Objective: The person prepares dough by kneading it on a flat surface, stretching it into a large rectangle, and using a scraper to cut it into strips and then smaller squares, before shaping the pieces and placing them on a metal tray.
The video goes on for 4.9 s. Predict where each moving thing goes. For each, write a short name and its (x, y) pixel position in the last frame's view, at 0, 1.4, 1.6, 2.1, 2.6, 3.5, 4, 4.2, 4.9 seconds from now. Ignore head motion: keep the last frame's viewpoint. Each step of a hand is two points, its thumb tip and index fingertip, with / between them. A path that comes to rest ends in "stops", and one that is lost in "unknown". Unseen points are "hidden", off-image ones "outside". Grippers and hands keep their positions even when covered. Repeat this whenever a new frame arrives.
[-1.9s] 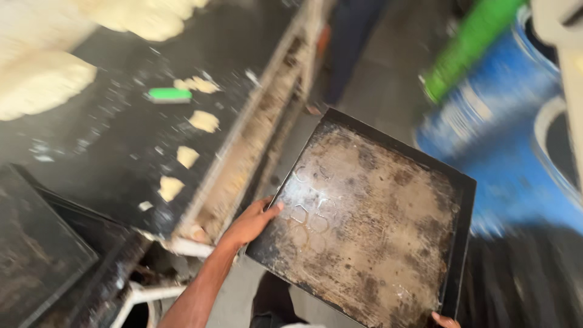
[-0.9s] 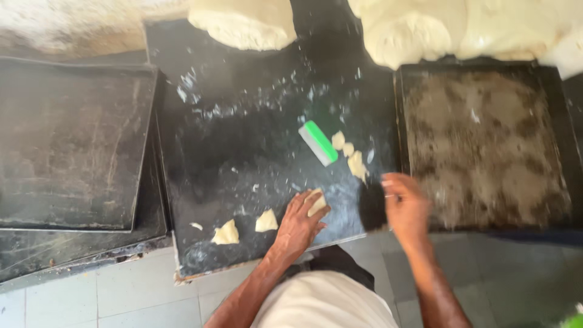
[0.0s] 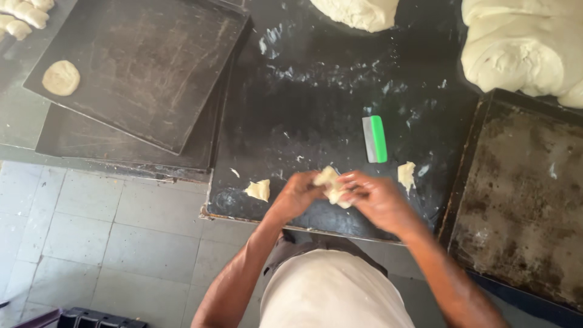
small dough piece: (326, 179) (342, 207) (368, 203) (463, 130) (462, 108) stops
small dough piece: (313, 197) (313, 197) (313, 197) (297, 188) (285, 182) (306, 175) (345, 193) (377, 180) (423, 144)
small dough piece: (259, 190) (259, 190) (259, 190) (259, 190) (259, 190) (259, 190) (259, 190) (259, 190) (246, 176)
small dough scrap: (406, 175) (406, 175) (406, 175) (406, 175) (384, 173) hidden hidden hidden hidden
tiny dough scrap: (340, 196) (352, 149) stops
left hand: (328, 186)/(330, 180) (350, 205)/(352, 196) (371, 193)/(381, 194) (367, 140)/(377, 129) (274, 191)/(278, 185) (303, 177)/(320, 175) (341, 193)/(348, 178) (367, 174)/(377, 176) (251, 170)/(250, 154)
right hand: (346, 192)/(344, 178) (353, 207)/(353, 191) (384, 216)/(384, 197) (473, 123)/(471, 122) (372, 186)/(377, 175) (317, 197)/(314, 178) (352, 183)/(354, 177) (375, 196)/(376, 182) (442, 123)/(440, 112)

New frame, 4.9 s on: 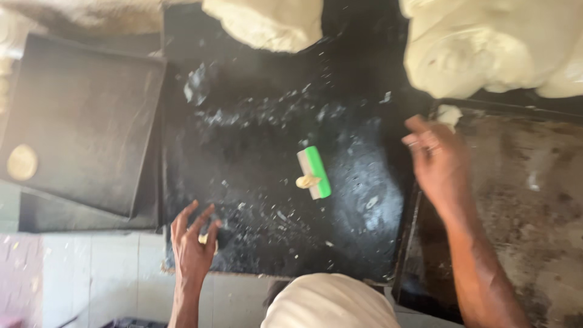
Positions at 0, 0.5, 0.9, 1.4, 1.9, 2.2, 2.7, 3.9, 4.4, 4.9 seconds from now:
worn brown metal baking tray: (510, 214) (510, 214) (510, 214) (510, 214) (510, 214) (510, 214) (510, 214) (517, 234) (512, 251) (476, 200)
green-handled dough scraper: (314, 172) (314, 172) (314, 172) (314, 172) (314, 172) (314, 172) (314, 172) (276, 192) (150, 255) (85, 262)
small dough piece: (386, 181) (421, 144) stops
small dough piece: (206, 240) (195, 217) (264, 211) (253, 183) (265, 187) (264, 239) (302, 264) (420, 176) stops
tiny dough scrap: (307, 181) (299, 172) hidden hidden hidden hidden hidden hidden hidden hidden
left hand: (218, 225)/(214, 209) (202, 226)/(200, 209) (268, 221)/(270, 187) (258, 186)/(260, 172) (270, 186)/(273, 166) (278, 237)/(295, 222) (300, 265)/(308, 233) (285, 198)/(287, 170) (186, 250)/(190, 224) (206, 155)/(193, 120)
right hand: (417, 140)/(412, 127) (311, 178)/(304, 166) (273, 210)/(276, 195) (292, 37)/(290, 29) (279, 191)/(277, 184) (278, 254)/(275, 235) (312, 252)/(314, 240) (395, 208)/(409, 206) (401, 243)/(422, 240) (272, 133)/(277, 97)

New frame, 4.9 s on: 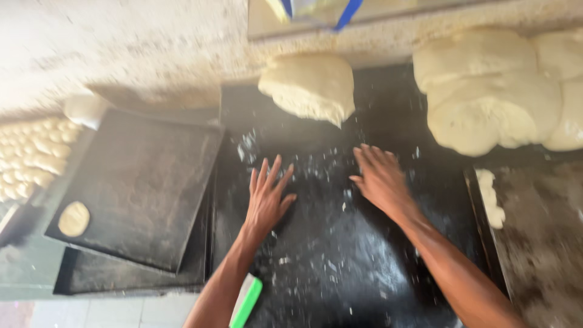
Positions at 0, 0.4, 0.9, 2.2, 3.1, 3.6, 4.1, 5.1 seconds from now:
large portion of dough: (308, 87) (312, 91) (320, 166) (342, 175) (338, 215) (350, 205) (344, 200) (359, 230)
left hand: (294, 199)/(291, 167) (300, 110)/(308, 77) (288, 148)/(299, 127) (343, 197)/(336, 154) (310, 188)/(303, 161) (289, 227)/(259, 207) (285, 192)/(270, 171) (326, 213)/(327, 191)
right hand: (353, 178)/(359, 149) (315, 121)/(321, 89) (387, 148)/(372, 125) (330, 181)/(335, 155) (359, 204)/(364, 209) (306, 189)/(317, 158) (281, 231)/(285, 198) (396, 222)/(390, 206)

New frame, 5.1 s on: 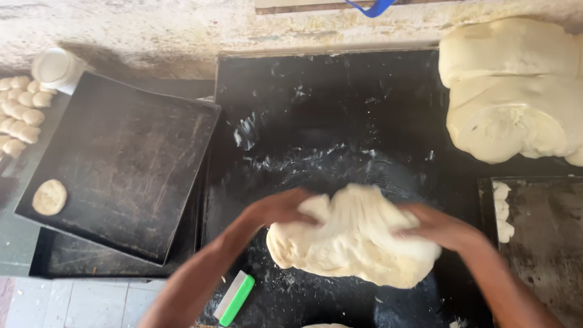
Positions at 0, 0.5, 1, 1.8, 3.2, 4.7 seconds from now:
large portion of dough: (353, 237) (402, 154) (339, 199) (332, 181) (334, 196) (342, 193)
left hand: (320, 223)/(323, 195) (235, 200)/(241, 159) (324, 261)/(315, 212) (314, 179)/(303, 132) (310, 274)/(298, 218) (308, 259)/(299, 217)
right hand: (393, 233)/(389, 210) (481, 213)/(466, 165) (355, 251)/(352, 225) (299, 162)/(312, 137) (319, 266)/(327, 223) (342, 272)/(341, 237)

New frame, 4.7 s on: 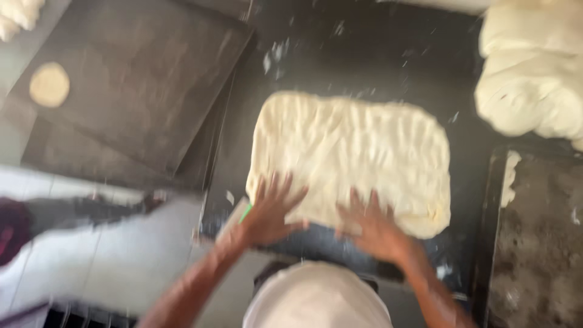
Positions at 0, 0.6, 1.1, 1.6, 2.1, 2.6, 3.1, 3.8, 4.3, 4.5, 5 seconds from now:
green-handled dough scraper: (239, 216) (193, 228) (234, 113) (250, 128) (245, 138) (266, 134) (287, 131) (309, 130) (323, 130) (322, 139) hidden
large portion of dough: (351, 162) (338, 166) stops
left hand: (306, 217)/(304, 176) (193, 132)/(199, 116) (232, 149)/(236, 134) (234, 147)/(241, 127) (226, 148)/(234, 131) (232, 147)/(239, 128) (230, 149)/(236, 134) (231, 146)/(239, 130) (233, 150)/(242, 133) (232, 146)/(244, 129) (229, 147)/(238, 132)
right hand: (336, 236)/(337, 205) (211, 235)/(201, 226) (257, 122)/(267, 101) (270, 122)/(282, 99) (269, 148)/(278, 130) (300, 132)/(310, 109) (303, 146)/(316, 126) (306, 183)/(314, 167) (343, 107)/(352, 88) (333, 138)/(348, 121) (322, 193)/(329, 179)

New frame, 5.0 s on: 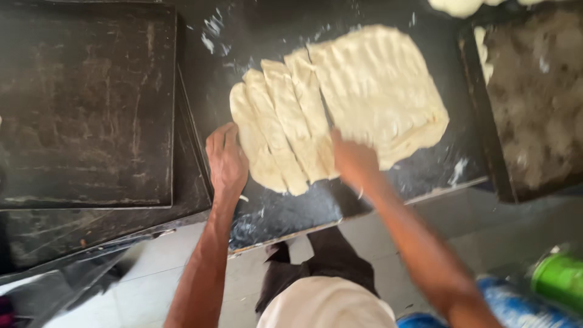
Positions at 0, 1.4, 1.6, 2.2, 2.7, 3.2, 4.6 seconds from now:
green-handled dough scraper: hidden hidden (395, 30) (396, 118) (393, 157) (400, 45) outside
left hand: (234, 145)/(236, 126) (242, 142)/(243, 124) (244, 142)/(246, 124) (242, 140)/(243, 121) (240, 137)/(243, 119) (252, 135)/(254, 120) (251, 137)/(251, 120)
right hand: (338, 144)/(337, 128) (365, 134)/(370, 121) (391, 32)/(407, 9) (369, 78)/(372, 61) (380, 123)/(390, 107) (395, 54)/(412, 32) (458, 3)/outside

